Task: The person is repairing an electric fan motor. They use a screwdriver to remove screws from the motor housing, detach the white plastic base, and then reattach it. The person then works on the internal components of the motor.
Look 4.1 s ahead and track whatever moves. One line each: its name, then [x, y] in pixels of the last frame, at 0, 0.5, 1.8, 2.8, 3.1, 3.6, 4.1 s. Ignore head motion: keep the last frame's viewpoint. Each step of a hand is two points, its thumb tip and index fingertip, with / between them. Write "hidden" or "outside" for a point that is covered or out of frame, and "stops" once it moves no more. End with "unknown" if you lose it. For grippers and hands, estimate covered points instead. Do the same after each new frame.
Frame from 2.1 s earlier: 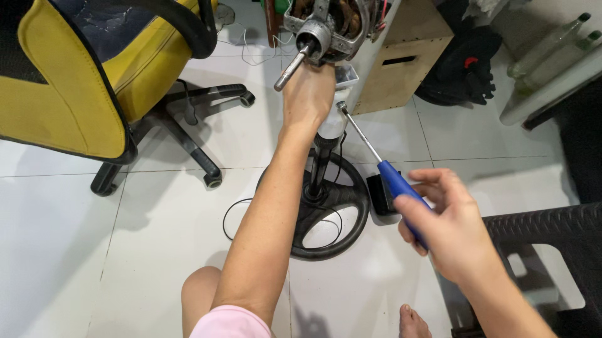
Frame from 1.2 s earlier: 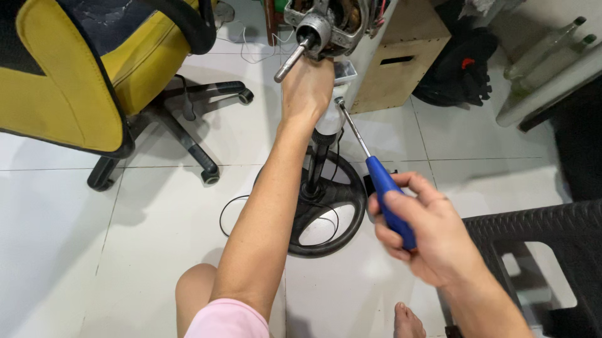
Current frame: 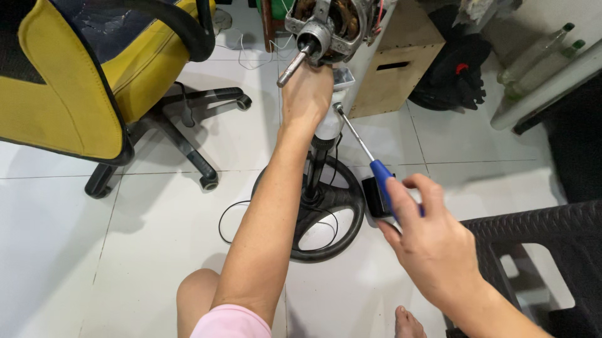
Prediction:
left hand: [322, 62]/[323, 62] [323, 60]/[321, 61] [327, 61]/[325, 55] [322, 58]/[319, 55] [323, 59]/[321, 55] [324, 59]/[321, 53] [324, 61]/[320, 48]
right hand: [385, 222]/[397, 182] [398, 206]/[401, 183] [395, 205]/[394, 187] [390, 205]/[391, 188] [398, 192]/[384, 186] [382, 205]/[383, 176] [389, 193]/[388, 177]

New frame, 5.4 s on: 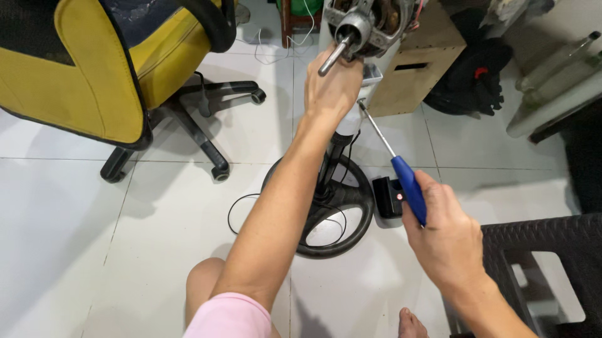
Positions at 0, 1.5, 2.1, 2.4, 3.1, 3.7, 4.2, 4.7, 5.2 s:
pedestal fan with exposed motor: [348, 127] [350, 111] [323, 99] [270, 90] [259, 93] [294, 106] [296, 117] [300, 113] [303, 120]
blue-handled screwdriver: [401, 166] [395, 217] [394, 215] [385, 222] stops
small metal screw: hidden hidden hidden hidden hidden [364, 122] [309, 86] hidden hidden
left hand: [356, 53]/[352, 48] [369, 107]/[338, 90] [343, 100]/[322, 76] [284, 82]/[262, 61] [278, 90]/[250, 66] [308, 107]/[278, 78] [290, 94]/[271, 72] [332, 54]/[262, 31] [319, 74]/[260, 38]
right hand: [405, 202]/[419, 172] [386, 224]/[398, 219] [385, 230]/[395, 223] [373, 215]/[375, 202] [364, 203]/[364, 204] [364, 124]/[369, 122] [341, 71]/[342, 72] [308, 72]/[291, 67] [303, 91]/[305, 93]

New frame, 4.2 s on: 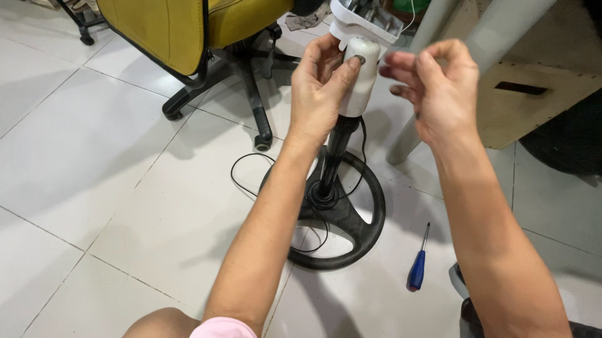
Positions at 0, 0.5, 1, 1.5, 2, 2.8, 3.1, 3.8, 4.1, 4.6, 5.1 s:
pedestal fan with exposed motor: [356, 92] [361, 91] [362, 96] [357, 103] [378, 108] [336, 89] [338, 92] [335, 100] [330, 100] stops
small metal screw: [382, 64] hidden hidden hidden [404, 93] [374, 84] [368, 81] [360, 79] [360, 73] [353, 74] hidden
left hand: [357, 61]/[345, 36] [419, 27]/outside [396, 44]/outside [409, 68]/outside [420, 79]/outside [354, 39]/[362, 15] [358, 33]/[383, 1] [352, 48]/[371, 26] [350, 40]/[371, 34] [351, 46]/[370, 39] [347, 54]/[351, 43]
right hand: [424, 54]/[426, 55] [386, 49]/[370, 41] [374, 68]/[375, 72] [391, 90]/[387, 97] [401, 97]/[405, 103] [372, 86]/[378, 91] [366, 85]/[375, 87] [354, 82]/[366, 84] [354, 79]/[368, 68] [346, 71]/[359, 75] [346, 70]/[355, 69]

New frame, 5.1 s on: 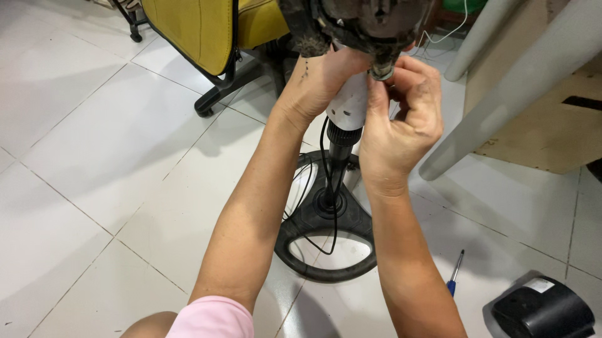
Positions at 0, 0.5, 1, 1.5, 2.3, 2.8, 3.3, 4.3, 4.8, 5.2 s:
left hand: [374, 54]/[380, 41] [373, 61]/[375, 42] [373, 53]/[375, 41] [355, 40]/[369, 27] [342, 34]/[362, 17] [343, 35]/[365, 22] [341, 42]/[364, 34] [347, 37]/[372, 28] [344, 39]/[369, 25] [347, 35]/[376, 32]
right hand: [370, 72]/[381, 72] [373, 72]/[372, 72] [362, 72]/[374, 68] [367, 75]/[371, 45] [373, 67]/[382, 74] [368, 69]/[377, 80] [367, 70]/[385, 70] [371, 71]/[380, 70] [375, 75]/[379, 68] [375, 71]/[390, 68]

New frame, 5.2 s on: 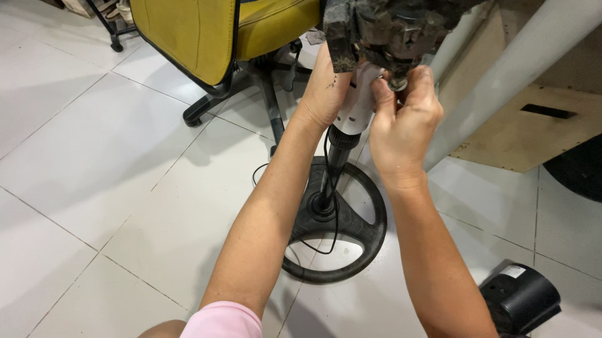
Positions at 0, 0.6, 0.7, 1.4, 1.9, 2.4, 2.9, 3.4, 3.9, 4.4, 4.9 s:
pedestal fan with exposed motor: [356, 113] [354, 112] [354, 112] [353, 112] [351, 105] [354, 105] [344, 107] [355, 111] [374, 115] [375, 121] [383, 108]
left hand: [355, 47]/[375, 45] [360, 43]/[378, 41] [360, 43]/[377, 37] [365, 42]/[378, 42] [370, 56]/[378, 46] [377, 47]/[381, 43] [368, 55]/[372, 41] [357, 68]/[376, 26] [406, 80]/[376, 34] [410, 83]/[364, 41] [398, 97]/[385, 53]
right hand: [378, 79]/[392, 76] [374, 82]/[385, 80] [376, 81]/[385, 78] [381, 78]/[396, 67] [341, 118]/[378, 106] [319, 114]/[360, 96] [313, 119]/[357, 108] [325, 139]/[345, 122] [340, 150]/[348, 134] [355, 132]/[352, 123] [347, 156]/[346, 131]

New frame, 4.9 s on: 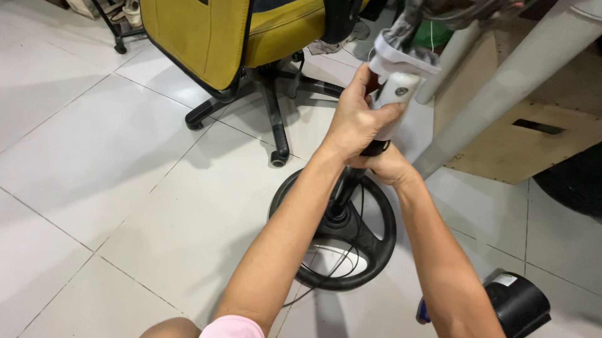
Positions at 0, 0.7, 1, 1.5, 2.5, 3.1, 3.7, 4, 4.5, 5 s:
pedestal fan with exposed motor: [388, 117] [385, 122] [397, 127] [400, 128] [394, 125] stops
blue-handled screwdriver: [422, 308] [422, 308] [476, 234] [508, 161] [438, 206] [424, 214] [431, 203] [424, 203] stops
left hand: [404, 107]/[392, 67] [405, 108]/[393, 77] [414, 117]/[400, 84] [406, 100]/[408, 83] [395, 94]/[398, 97] [399, 99]/[402, 95] [401, 97]/[404, 94] [397, 95]/[401, 93] [396, 96]/[400, 95] [393, 95]/[401, 88]
right hand: [350, 162]/[350, 138] [408, 245]/[428, 244] [418, 289]/[433, 282] [450, 241]/[464, 216] [435, 230]/[460, 199] [428, 225]/[421, 214] [433, 233]/[443, 198] [420, 230]/[437, 201] [429, 224]/[433, 202] [413, 222]/[436, 186]

